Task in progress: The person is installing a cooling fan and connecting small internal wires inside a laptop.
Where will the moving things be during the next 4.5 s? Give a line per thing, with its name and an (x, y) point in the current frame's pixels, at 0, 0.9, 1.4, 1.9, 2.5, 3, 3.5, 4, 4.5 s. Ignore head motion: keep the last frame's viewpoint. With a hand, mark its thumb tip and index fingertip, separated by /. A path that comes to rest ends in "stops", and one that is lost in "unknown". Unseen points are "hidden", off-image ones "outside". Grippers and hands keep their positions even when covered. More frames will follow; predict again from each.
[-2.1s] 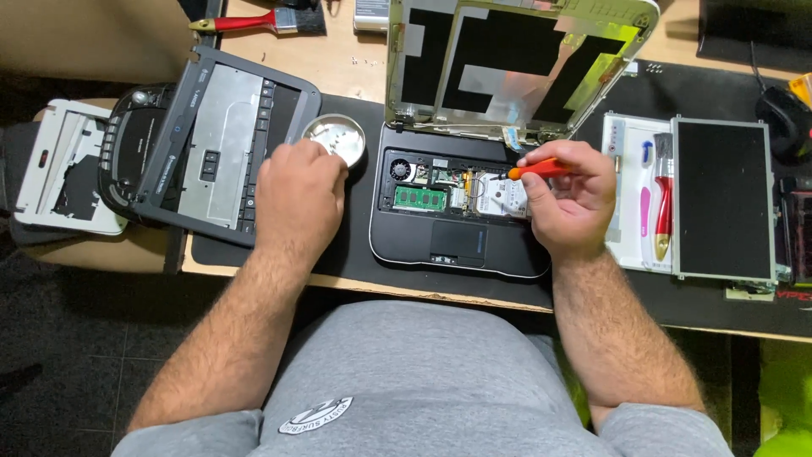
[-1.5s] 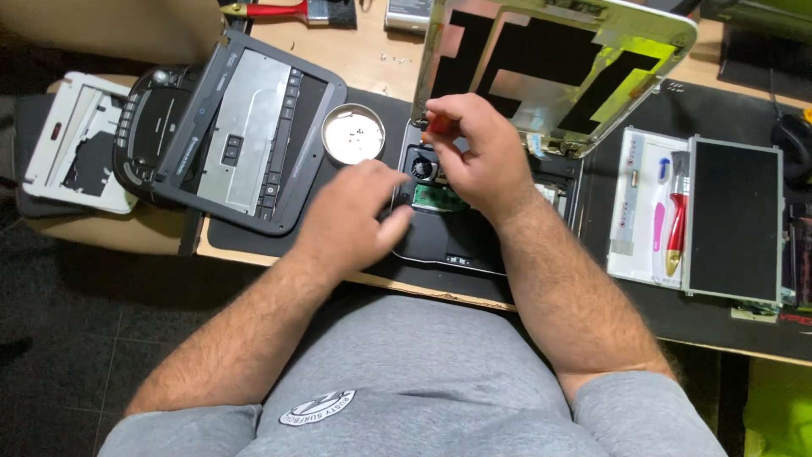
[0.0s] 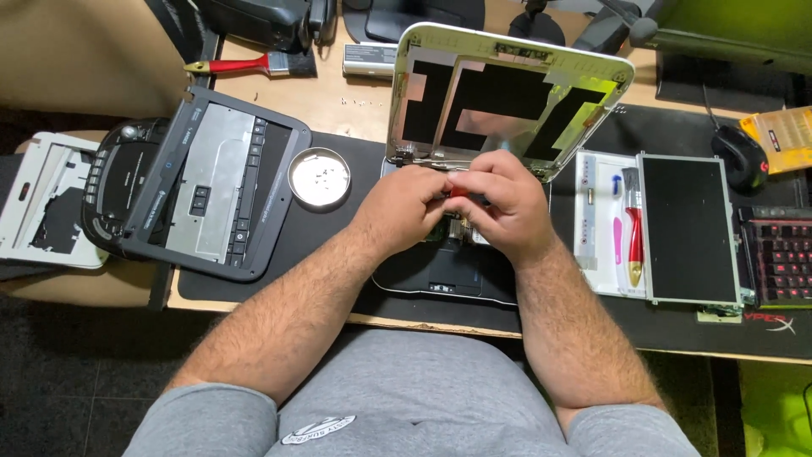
red and orange screwdriver: (457, 193) (456, 195) (462, 189) (462, 187) (457, 191) (456, 192) (458, 191) (460, 185) (476, 180)
left hand: (449, 202)/(448, 198) (458, 204)/(451, 193) (455, 199)/(465, 154) (451, 200)/(466, 144) (458, 207)/(467, 147) (457, 205)/(461, 149) (455, 206)/(462, 150) (457, 209)/(457, 149) (432, 204)/(443, 188)
right hand: (446, 196)/(449, 177) (457, 191)/(451, 180) (452, 195)/(452, 174) (462, 186)/(455, 175) (443, 200)/(447, 181) (443, 199)/(448, 185) (446, 191)/(450, 180) (450, 188)/(451, 174) (471, 178)/(479, 164)

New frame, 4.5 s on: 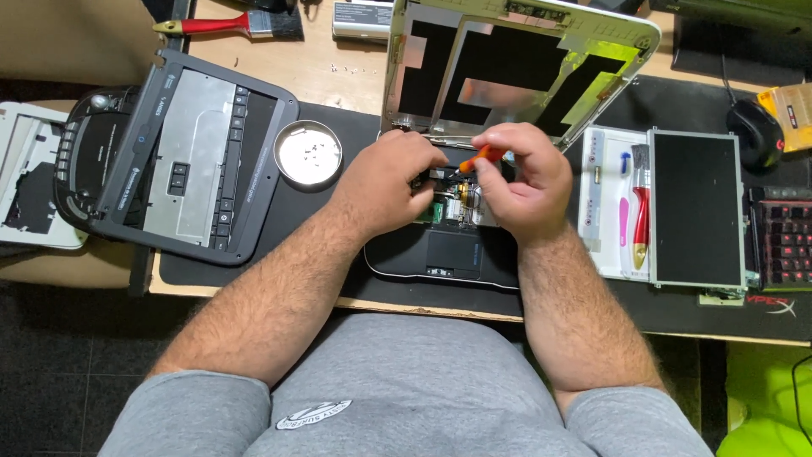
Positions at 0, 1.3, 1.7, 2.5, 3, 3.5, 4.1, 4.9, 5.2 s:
red and orange screwdriver: (480, 159) (463, 170) (457, 174) (465, 170) (466, 168) (468, 175) (473, 163) (477, 163) (479, 163)
right hand: (474, 156)/(484, 140) (465, 168)/(450, 156) (455, 167)/(448, 160) (447, 167)/(443, 153) (460, 170)/(444, 151) (446, 172)/(445, 150) (469, 165)/(465, 148) (472, 163)/(468, 152) (477, 165)/(488, 151)

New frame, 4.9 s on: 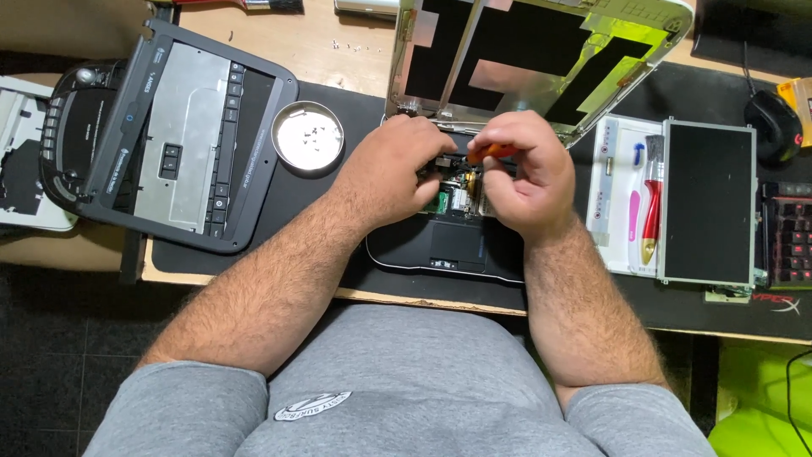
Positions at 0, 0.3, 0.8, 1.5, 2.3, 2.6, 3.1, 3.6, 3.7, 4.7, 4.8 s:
red and orange screwdriver: (490, 152) (493, 153) (494, 145) (408, 135) (392, 138) (398, 129) (398, 135) (397, 141) (404, 136) (397, 134) (397, 134)
left hand: (441, 176)/(451, 151) (452, 176)/(453, 160) (314, 108)/(318, 96) (377, 173)/(362, 90) (392, 163)/(382, 94) (398, 139)/(406, 82) (405, 143)/(409, 92) (422, 150)/(409, 85) (406, 144)/(409, 74) (390, 138)/(403, 82) (394, 145)/(400, 86)
right hand: (484, 153)/(482, 141) (490, 155)/(504, 140) (494, 151)/(508, 132) (399, 139)/(400, 114) (386, 138)/(376, 112) (406, 128)/(383, 95) (398, 137)/(385, 110) (395, 147)/(388, 120) (401, 139)/(392, 109) (392, 147)/(384, 112) (393, 145)/(387, 112)

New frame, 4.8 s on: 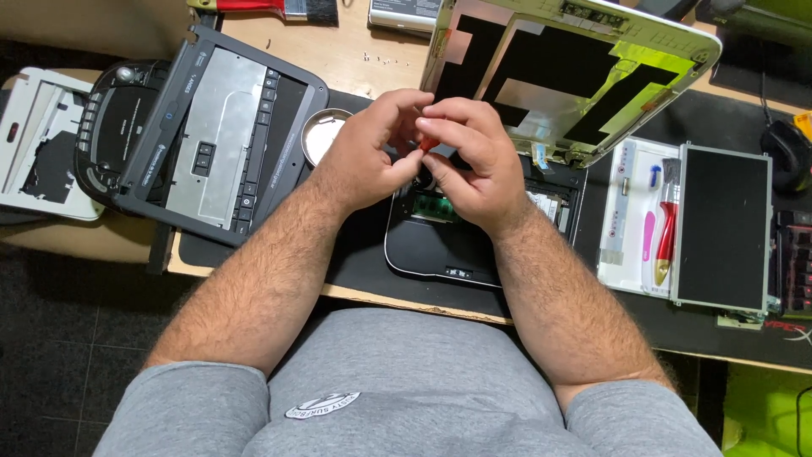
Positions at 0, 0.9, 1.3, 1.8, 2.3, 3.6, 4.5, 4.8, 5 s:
red and orange screwdriver: (428, 142) (431, 141) (435, 143) (443, 140) (465, 136) (415, 207) (419, 205) (420, 211) (419, 202)
left hand: (421, 153)/(432, 97) (422, 153)/(436, 90) (429, 159)/(444, 95) (418, 150)/(430, 96) (424, 154)/(422, 137) (409, 209)/(422, 177) (419, 206)/(420, 200) (423, 211)/(411, 200) (430, 209)/(418, 201)
right hand: (422, 152)/(420, 120) (434, 145)/(422, 116) (428, 148)/(424, 124) (432, 140)/(434, 108) (464, 137)/(475, 102) (404, 214)/(398, 199) (415, 201)/(409, 205) (408, 216)/(405, 211) (408, 205)/(402, 197)

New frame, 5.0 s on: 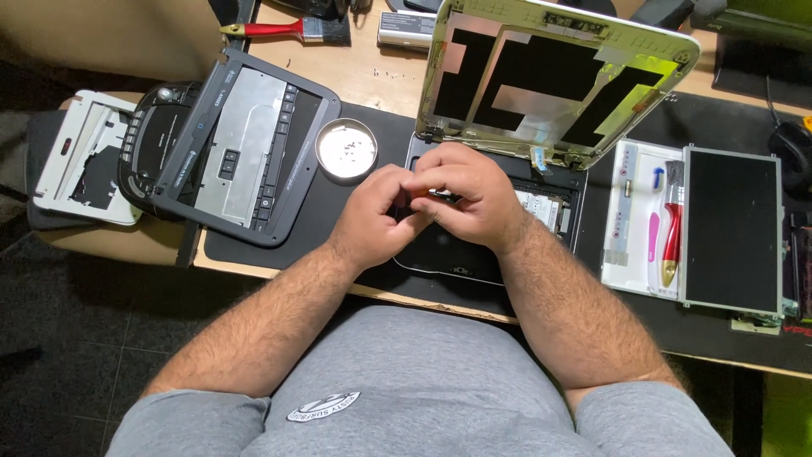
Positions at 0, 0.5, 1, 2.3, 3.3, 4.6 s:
red and orange screwdriver: (419, 197) (421, 190) (419, 192) (416, 192) (452, 169) (508, 213)
left hand: (432, 207)/(421, 199) (425, 204)/(412, 200) (427, 213)/(421, 195) (421, 207)/(418, 186) (412, 196)/(417, 198) (417, 233)/(414, 218)
right hand: (409, 199)/(403, 191) (411, 198)/(408, 182) (414, 202)/(410, 183) (414, 204)/(400, 182) (459, 169)/(454, 142) (495, 218)/(502, 199)

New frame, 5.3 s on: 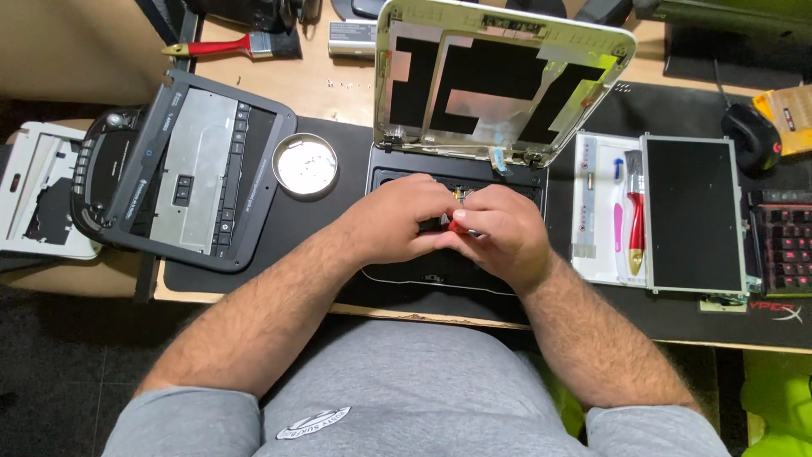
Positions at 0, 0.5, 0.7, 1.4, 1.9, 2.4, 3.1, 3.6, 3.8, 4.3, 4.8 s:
left hand: (463, 244)/(460, 226) (456, 240)/(448, 231) (455, 233)/(448, 232) (455, 235)/(452, 224) (456, 230)/(446, 222) (457, 234)/(442, 230) (453, 236)/(443, 225) (452, 237)/(443, 226) (453, 237)/(446, 222) (455, 234)/(454, 209) (455, 237)/(461, 183)
right hand: (441, 232)/(451, 215) (442, 236)/(443, 219) (449, 225)/(441, 213) (450, 231)/(451, 210) (458, 225)/(448, 220) (466, 227)/(443, 222) (441, 248)/(444, 225) (447, 237)/(445, 216) stops

